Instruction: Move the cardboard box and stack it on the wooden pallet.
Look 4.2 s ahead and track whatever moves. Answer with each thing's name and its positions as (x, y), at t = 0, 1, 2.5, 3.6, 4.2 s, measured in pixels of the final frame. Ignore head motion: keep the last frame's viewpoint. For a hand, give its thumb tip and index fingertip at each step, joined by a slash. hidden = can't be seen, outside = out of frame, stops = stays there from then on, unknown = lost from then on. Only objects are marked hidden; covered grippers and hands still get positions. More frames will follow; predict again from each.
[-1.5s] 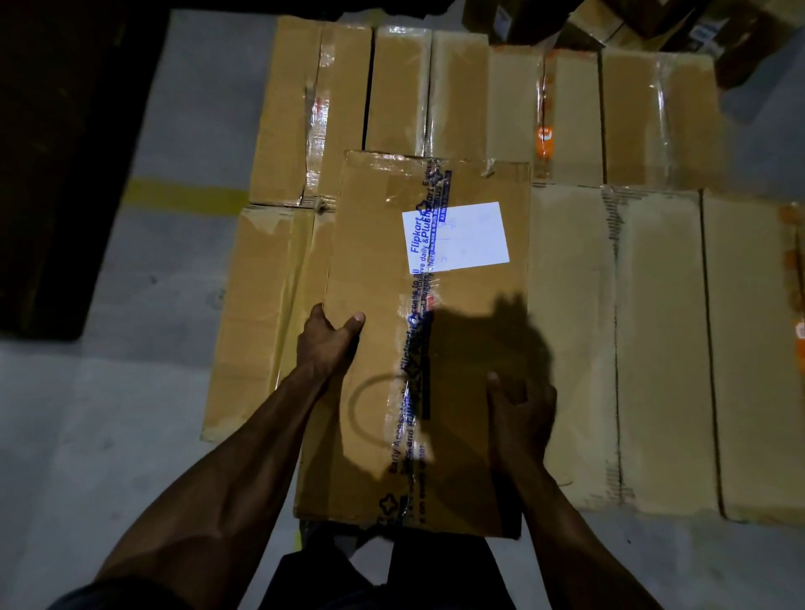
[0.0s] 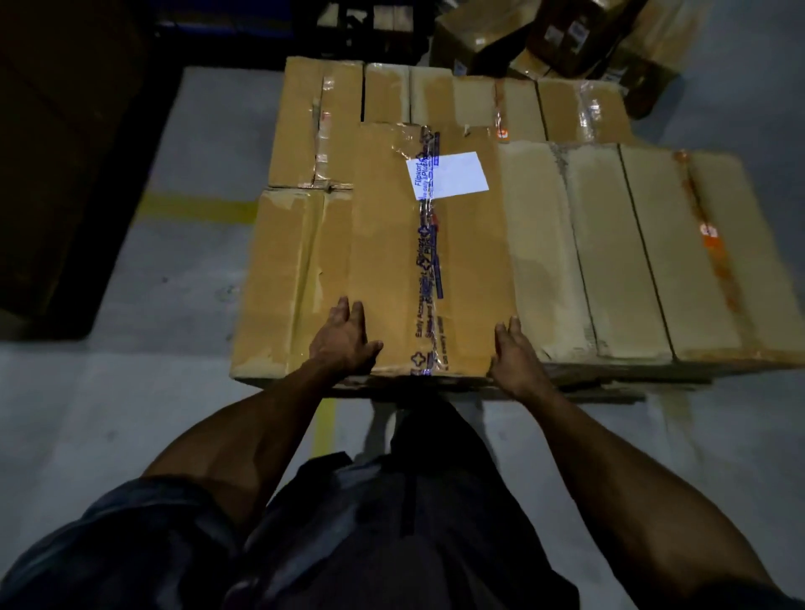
cardboard box with white label and printed tape: (430, 245) (430, 255) (433, 247) (422, 293) (422, 293)
left hand: (382, 339)/(353, 297) (373, 378)/(356, 306) (374, 382)/(356, 318) outside outside
right hand: (494, 358)/(501, 322) (504, 365)/(501, 326) (499, 377)/(504, 333) (307, 523)/(312, 478) outside

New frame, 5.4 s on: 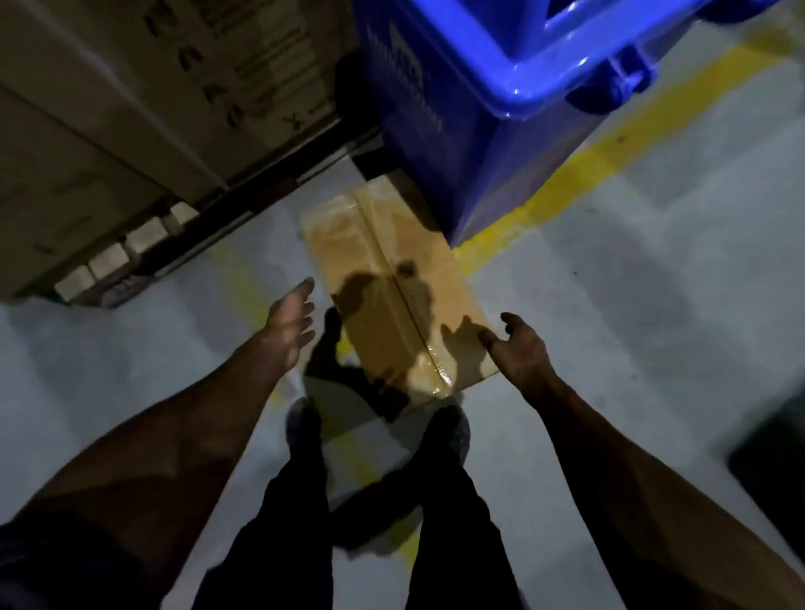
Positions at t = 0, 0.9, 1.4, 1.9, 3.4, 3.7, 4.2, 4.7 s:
cardboard box with tape and pale patches: (396, 292) (397, 295) (393, 325) (356, 363) outside hidden hidden hidden
left hand: (313, 281)/(310, 293) (357, 302)/(347, 312) (346, 321)/(342, 334) (299, 324)/(291, 345) unknown
right hand: (480, 328)/(503, 316) (442, 303)/(453, 304) (433, 322)/(449, 323) (409, 350)/(440, 369) unknown

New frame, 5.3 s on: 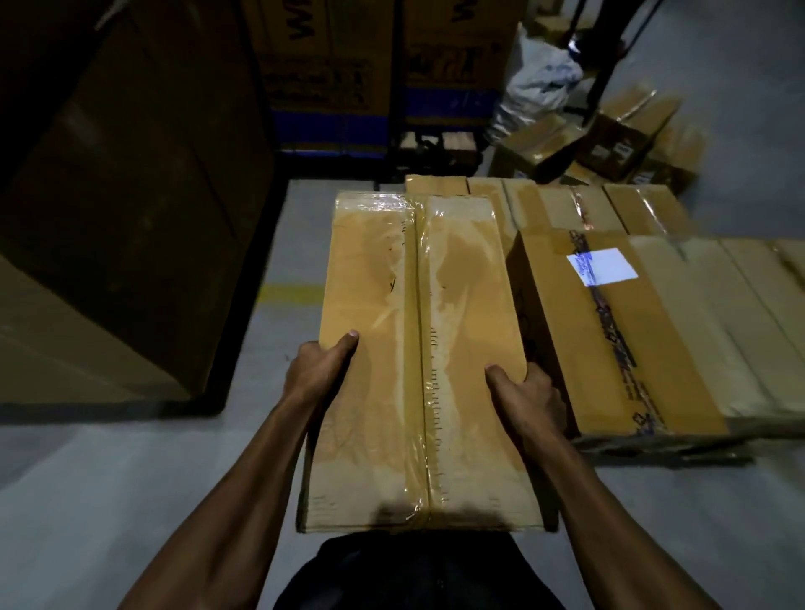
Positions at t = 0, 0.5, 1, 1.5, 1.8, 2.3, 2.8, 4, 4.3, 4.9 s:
cardboard box with tape and pale patches: (419, 352) (463, 338) (480, 321) (476, 321) (473, 326) (471, 329) (473, 326) (479, 324) stops
left hand: (353, 329)/(343, 357) (418, 304)/(401, 328) (442, 294)/(425, 313) (439, 305)/(427, 316) (437, 313)/(425, 321) (435, 322)/(423, 327) (439, 328)/(411, 327) (442, 436)/(421, 396) (442, 436)/(423, 397) (452, 420)/(436, 420)
right hand: (492, 363)/(507, 370) (536, 331)/(555, 342) (540, 314)/(547, 329) (535, 323)/(549, 323) (527, 343)/(543, 342) (527, 359)/(545, 352) (531, 371)/(539, 337) (563, 429)/(557, 389) (563, 428)/(556, 393) (553, 435)/(556, 426)

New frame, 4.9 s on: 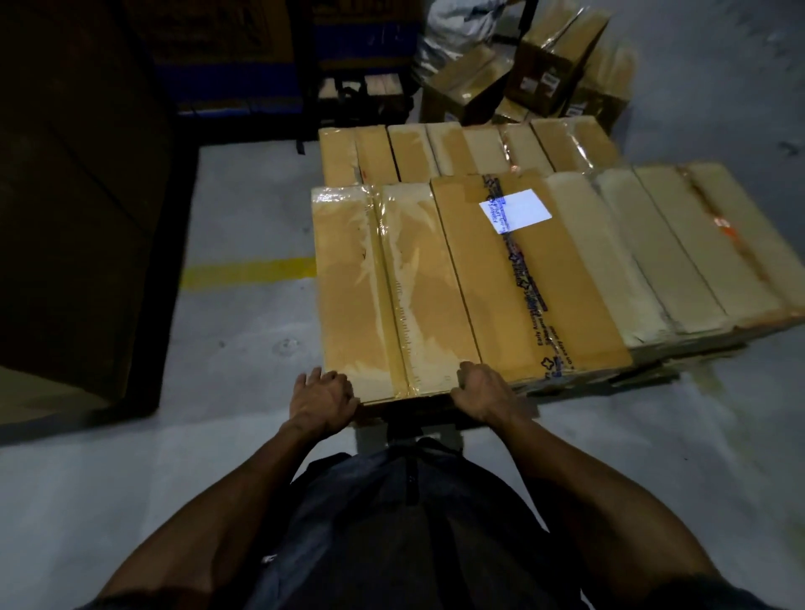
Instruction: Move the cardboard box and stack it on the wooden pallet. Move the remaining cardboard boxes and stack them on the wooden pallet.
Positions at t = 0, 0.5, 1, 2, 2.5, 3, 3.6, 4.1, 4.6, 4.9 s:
cardboard box with tape and pale patches: (387, 287) (366, 266) stops
left hand: (355, 393)/(344, 394) (404, 482)/(393, 472) (586, 541)/(541, 521) outside outside outside outside (779, 12)/(772, 31) outside outside
right hand: (457, 393)/(464, 383) (488, 513)/(513, 492) outside/(687, 607) outside outside outside outside outside/(790, 13) outside outside

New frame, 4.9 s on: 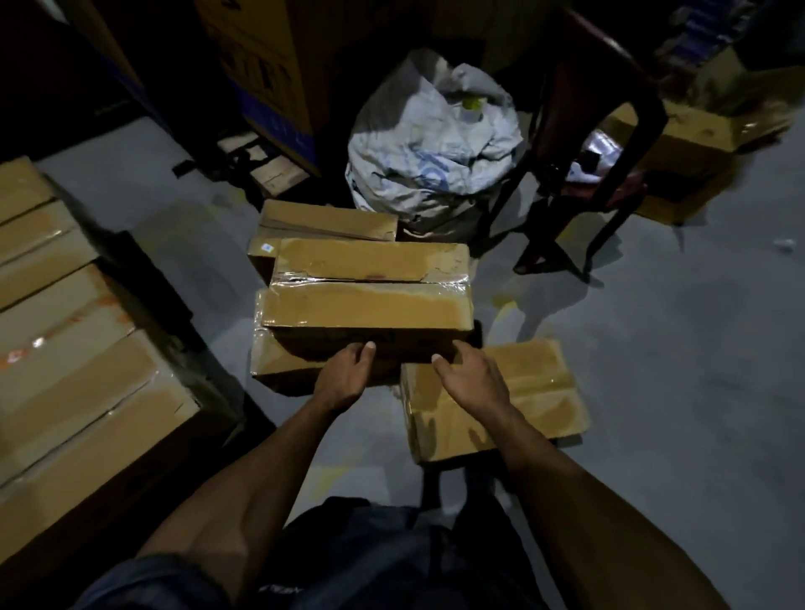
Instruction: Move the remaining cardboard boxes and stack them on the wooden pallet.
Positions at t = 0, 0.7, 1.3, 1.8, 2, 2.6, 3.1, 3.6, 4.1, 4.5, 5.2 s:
cardboard box with yellowish tape: (503, 396) (503, 396) (503, 396) (492, 394) (491, 395) (519, 416) (475, 443) (391, 520) (234, 537) outside outside
left hand: (370, 342)/(371, 350) (423, 355)/(430, 371) (494, 417)/(502, 433) (484, 433)/(487, 446) (487, 428)/(488, 446) (512, 460)/(513, 459) (455, 511)/(459, 511) outside outside outside outside
right hand: (436, 352)/(457, 338) (493, 336)/(497, 320) (510, 338)/(500, 324) (498, 364)/(494, 355) (494, 363)/(493, 353) (506, 381)/(508, 369) (462, 391)/(461, 375) (385, 422)/(395, 398) (206, 431)/(246, 410) (5, 383)/(71, 361) outside

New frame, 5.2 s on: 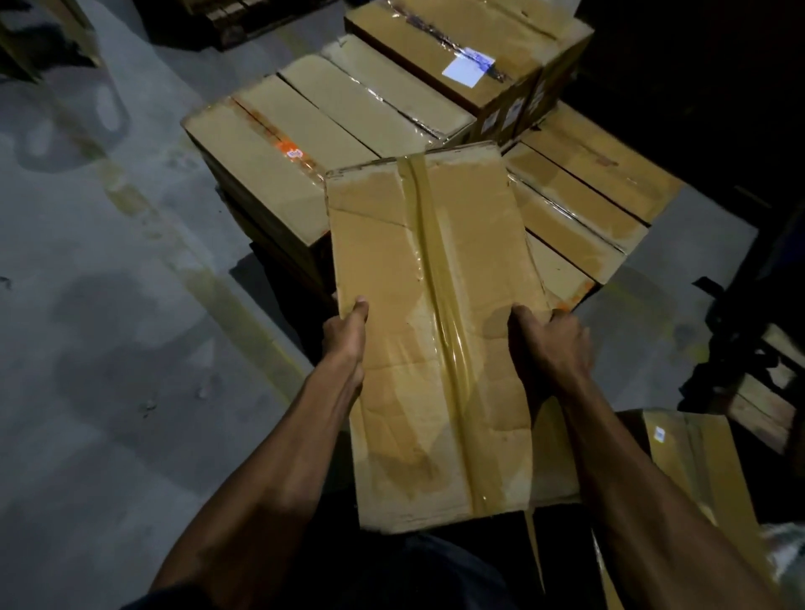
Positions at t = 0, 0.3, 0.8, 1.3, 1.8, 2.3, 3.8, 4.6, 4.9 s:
cardboard box with yellowish tape: (443, 333) (449, 319) (463, 313) (456, 302) (450, 294) (448, 293) (476, 306) (470, 298) (470, 298)
left hand: (362, 296)/(362, 311) (371, 300)/(361, 325) (406, 326)/(401, 346) (404, 316)/(398, 343) (397, 307)/(387, 340) (394, 315)/(383, 341) (520, 425)/(472, 374) stops
right hand: (520, 300)/(541, 329) (513, 282)/(533, 306) (507, 260)/(522, 277) (500, 263)/(513, 275) (493, 255)/(506, 272) (491, 257)/(506, 266) (553, 368)/(546, 334) (557, 364)/(545, 332) (555, 354)/(543, 336)

